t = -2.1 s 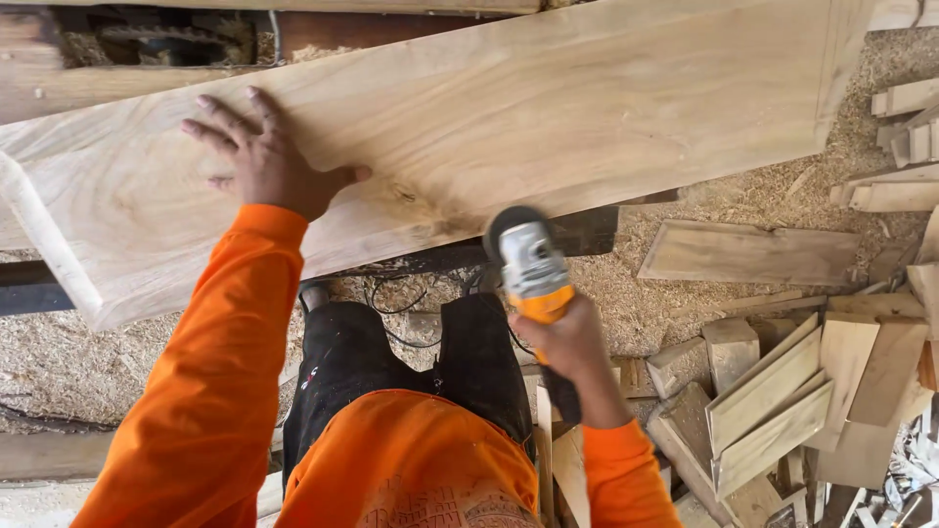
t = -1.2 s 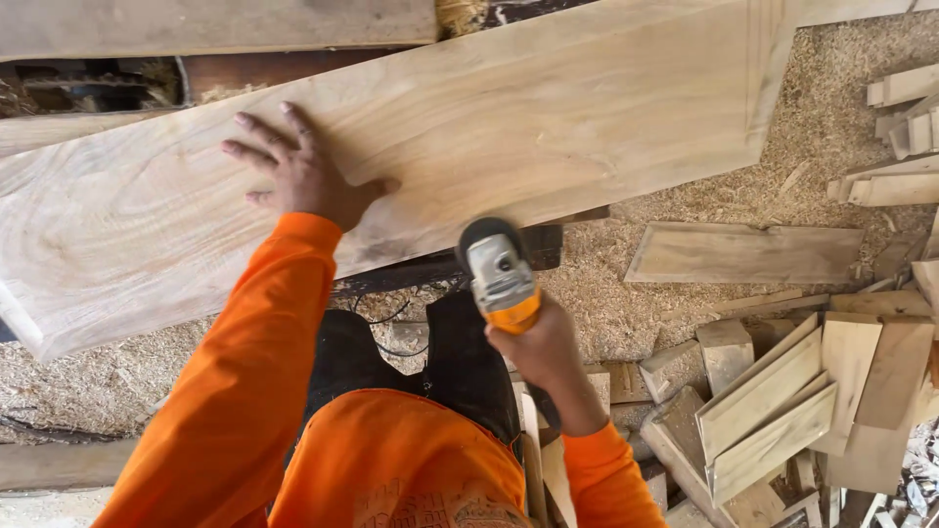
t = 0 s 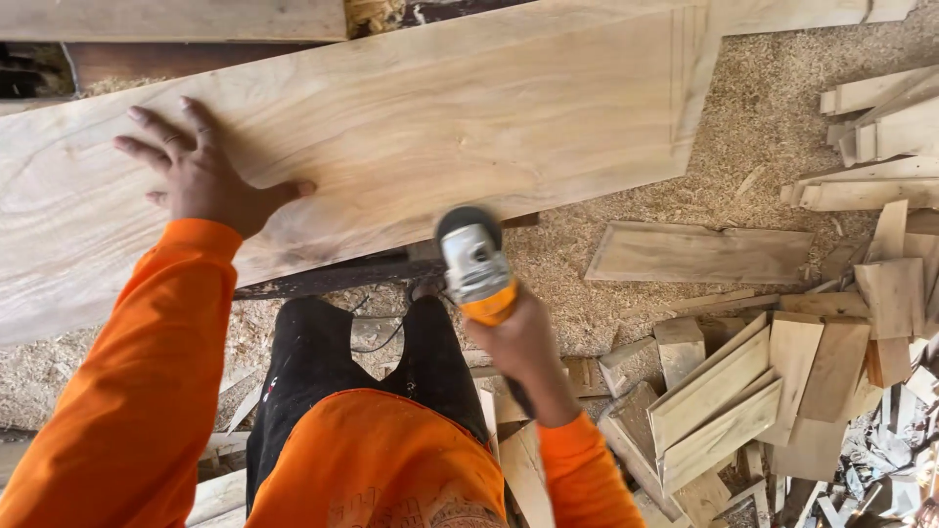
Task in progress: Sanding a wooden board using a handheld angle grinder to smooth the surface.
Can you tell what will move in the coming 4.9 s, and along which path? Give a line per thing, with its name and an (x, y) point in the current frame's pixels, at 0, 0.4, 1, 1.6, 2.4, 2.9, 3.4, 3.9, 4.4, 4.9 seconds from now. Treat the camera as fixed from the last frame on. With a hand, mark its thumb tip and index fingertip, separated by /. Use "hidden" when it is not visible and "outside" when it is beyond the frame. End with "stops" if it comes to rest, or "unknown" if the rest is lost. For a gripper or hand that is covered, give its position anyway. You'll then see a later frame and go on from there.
orange and silver angle grinder: (481, 282) (688, 247) (591, 255) (567, 271) (586, 268) (188, 371) (358, 463) (455, 495) (564, 436) (532, 370)
long bevelled wooden board: (330, 158) (320, 152) (323, 152) (316, 155) (335, 154) (387, 143) (384, 168) (414, 196) (451, 156) (232, 155)
left hand: (316, 189)/(180, 99) (315, 190)/(178, 97) (316, 187)/(178, 100) (312, 185)/(180, 97) (318, 189)/(183, 97) outside (20, 276)/outside (97, 339)/(57, 348) (181, 375)/(139, 397) (145, 428)/(147, 466)
right hand: (467, 323)/(473, 295) (641, 270)/(649, 264) (578, 291)/(581, 277) (564, 307)/(569, 284) (553, 291)/(558, 292) (181, 419)/(209, 395) (318, 483)/(328, 484) (414, 497)/(420, 505) (524, 449)/(525, 450) (499, 393)/(498, 395)

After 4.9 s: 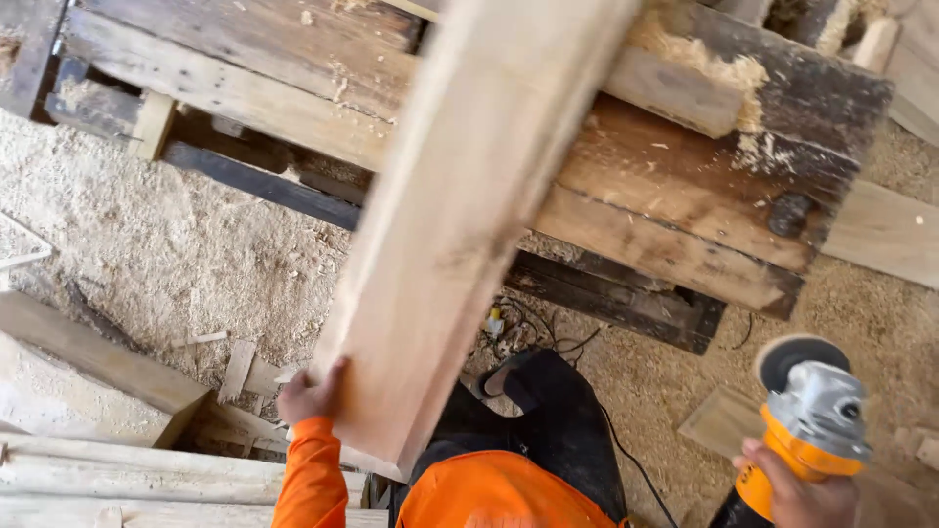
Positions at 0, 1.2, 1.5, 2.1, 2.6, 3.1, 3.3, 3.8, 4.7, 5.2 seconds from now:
orange and silver angle grinder: (807, 433) outside (863, 480) (572, 362) (354, 270) (273, 237) (312, 244) (279, 235) (461, 289) (227, 222)
long bevelled wooden board: (469, 191) (430, 196) (493, 210) (583, 215) (583, 215) (583, 215) (583, 215) (583, 215) (583, 215) (449, 150)
left hand: (342, 359)/(319, 396) (633, 289)/(626, 312) (437, 228)/(436, 257) (378, 240)/(383, 267) (315, 294)/(345, 281) (250, 259)/(271, 251) (268, 273)/(291, 257) (255, 265)/(275, 255) (376, 286)/(375, 297) (325, 82)/(321, 84)
right hand: (752, 448)/(751, 450) outside (700, 458)/(701, 457) (532, 392)/(538, 401) (323, 300)/(337, 311) (242, 269)/(277, 268) (269, 281)/(293, 282) (231, 262)/(274, 260) (406, 305)/(436, 307) (205, 260)/(237, 252)

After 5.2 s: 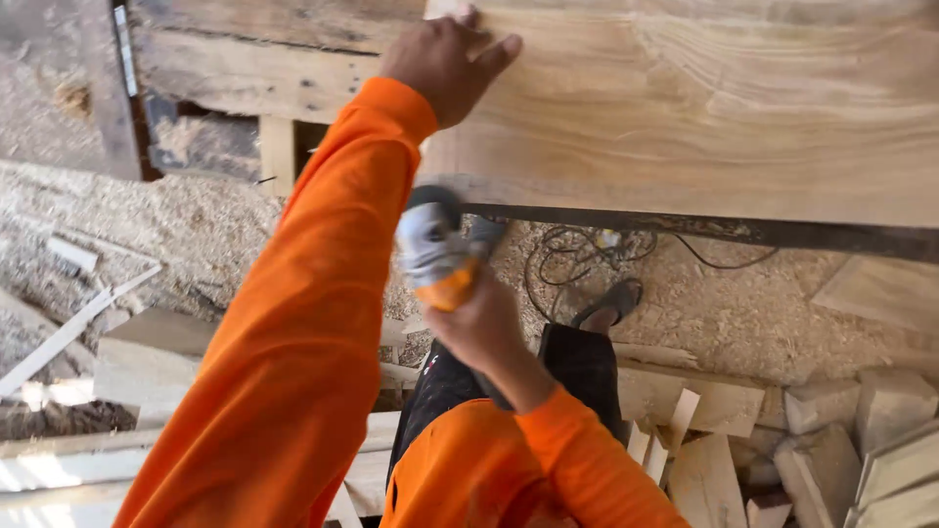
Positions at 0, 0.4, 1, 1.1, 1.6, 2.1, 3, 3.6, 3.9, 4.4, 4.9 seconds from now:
orange and silver angle grinder: (437, 257) (577, 264) (423, 249) (435, 248) (665, 266) (715, 290) outside (643, 259) (779, 270) outside (850, 275)
long bevelled wooden board: (712, 103) (768, 111) (730, 110) (758, 112) (830, 125) (830, 129) (832, 114) (814, 114) (813, 116) (814, 113) (856, 115)
left hand: (519, 43)/(480, 35) (514, 45)/(487, 41) (499, 58)/(511, 28) (505, 44)/(485, 26) (516, 27)/(475, 26) (626, 134)/(536, 23) (630, 141)/(541, 24) (627, 144)/(539, 23) (630, 140)/(543, 24) (686, 150)/(615, 37) (783, 151)/(744, 32)
right hand: (435, 308)/(459, 288) (552, 301)/(569, 283) (424, 299)/(447, 277) (440, 299)/(462, 274) (635, 307)/(640, 300) (679, 320)/(688, 312) (873, 312)/(883, 305) (638, 305)/(648, 283) (748, 306)/(754, 300) (885, 342)/(909, 331) (838, 321)/(845, 304)

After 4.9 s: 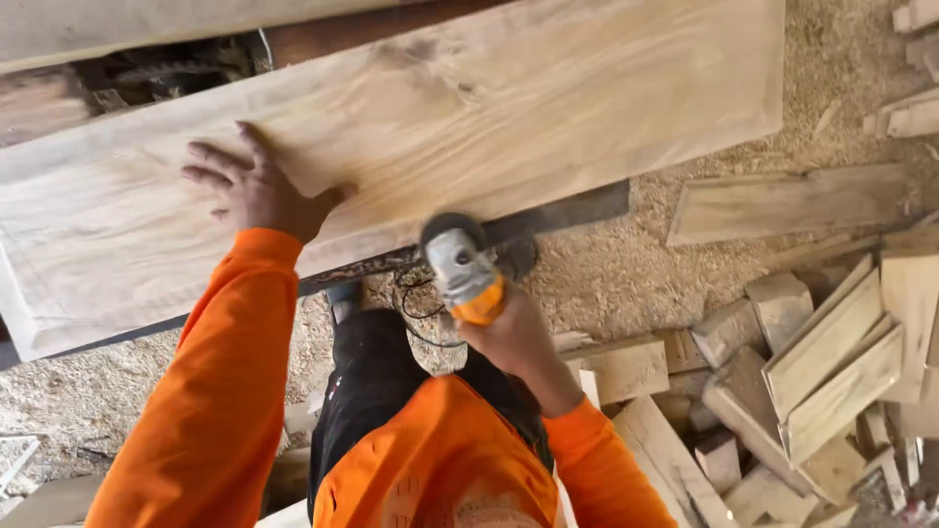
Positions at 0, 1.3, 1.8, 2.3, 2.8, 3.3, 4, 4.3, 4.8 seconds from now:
orange and silver angle grinder: (465, 279) (551, 254) (664, 245) (643, 219) (661, 225) (730, 199) (708, 198) (873, 174) outside
long bevelled wooden board: (403, 147) (417, 145) (436, 135) (455, 129) (443, 127) (465, 126) (465, 126) (457, 125) (464, 133)
left hand: (352, 199)/(240, 127) (360, 192)/(240, 126) (458, 158)/(332, 116) (474, 153)/(349, 106) (474, 152)/(347, 103) (477, 153)/(353, 104) (479, 155)/(351, 104) (477, 156)/(353, 103) (492, 152)/(363, 112)
right hand: (458, 326)/(480, 302) (535, 296)/(542, 284) (634, 286)/(640, 271) (641, 259)/(642, 242) (654, 269)/(661, 240) (717, 237)/(717, 224) (699, 242)/(699, 228) (821, 209)/(830, 206) (925, 127)/(932, 140)

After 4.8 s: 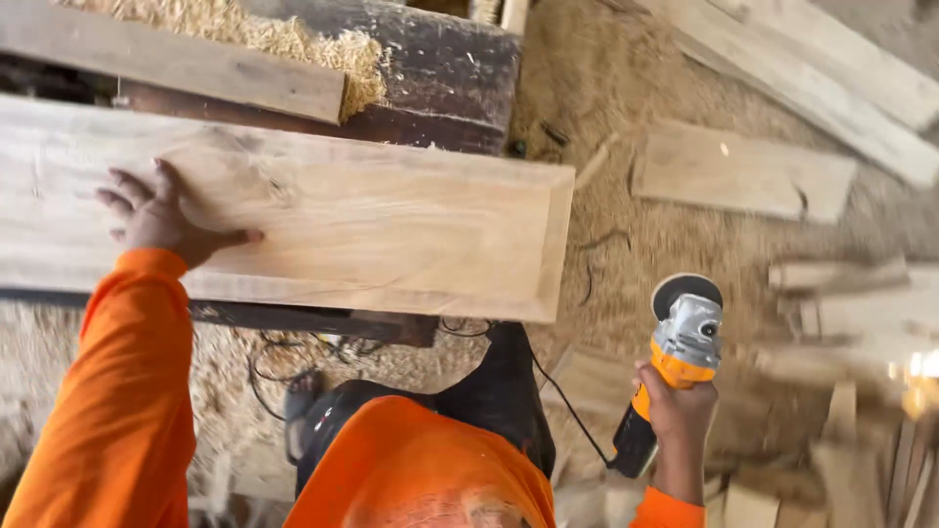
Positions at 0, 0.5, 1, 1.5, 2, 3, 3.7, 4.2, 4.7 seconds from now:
orange and silver angle grinder: (682, 349) (642, 282) (612, 297) (622, 280) (640, 177) (664, 125) (724, 151) (748, 165) (717, 229)
long bevelled wooden board: (249, 217) (342, 234) (425, 234) (447, 225) (455, 220) (458, 226) (414, 291) (419, 157) (472, 203)
left hand: (261, 241)/(153, 165) (502, 241)/(399, 201) (496, 243)/(401, 200) (501, 242)/(404, 197) (501, 239)/(403, 197) (500, 240)/(403, 199) (526, 341)/(549, 388) (570, 116)/(583, 124) (491, 274)/(505, 316)
right hand: (641, 364)/(643, 378) (664, 323)/(662, 296) (648, 316)/(631, 296) (663, 301)/(639, 282) (660, 209)/(651, 194) (670, 168)/(673, 164) (719, 193)/(732, 198) (748, 213)/(754, 214) (729, 274)/(730, 266)

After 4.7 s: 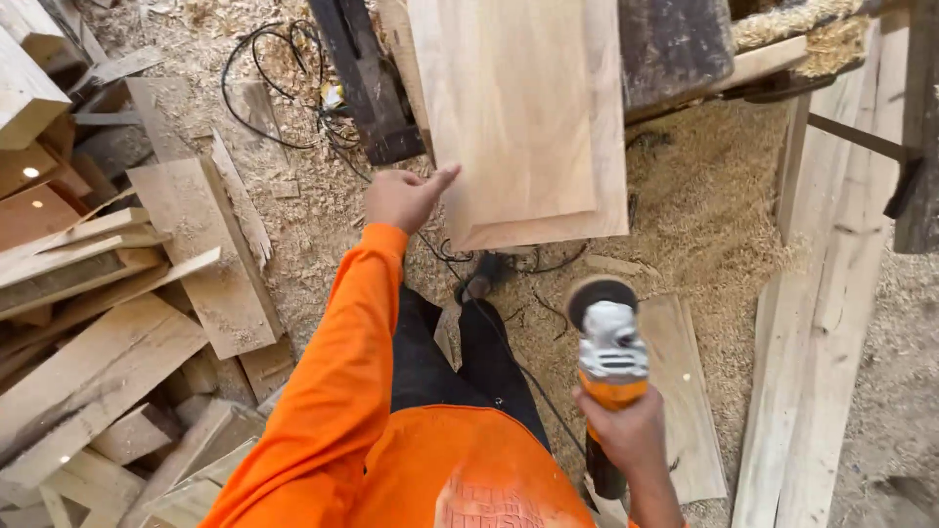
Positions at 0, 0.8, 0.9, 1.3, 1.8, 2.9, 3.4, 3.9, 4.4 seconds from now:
orange and silver angle grinder: (612, 359) (573, 313) (531, 314) (546, 292) (513, 306) (474, 293) (581, 299) (609, 285) (536, 282)
long bevelled wooden board: (521, 103) (527, 127) (529, 127) (526, 128) (525, 131) (525, 122) (519, 125) (520, 126) (518, 110)
left hand: (458, 166)/(423, 202) (471, 180)/(448, 201) stops
right hand: (575, 391)/(582, 389) (535, 345)/(544, 341) (498, 350)/(513, 338) (522, 332)/(540, 319) (489, 346)/(499, 333) (457, 336)/(483, 321) (536, 333)/(551, 332) (567, 318)/(585, 309) (516, 329)/(543, 310)

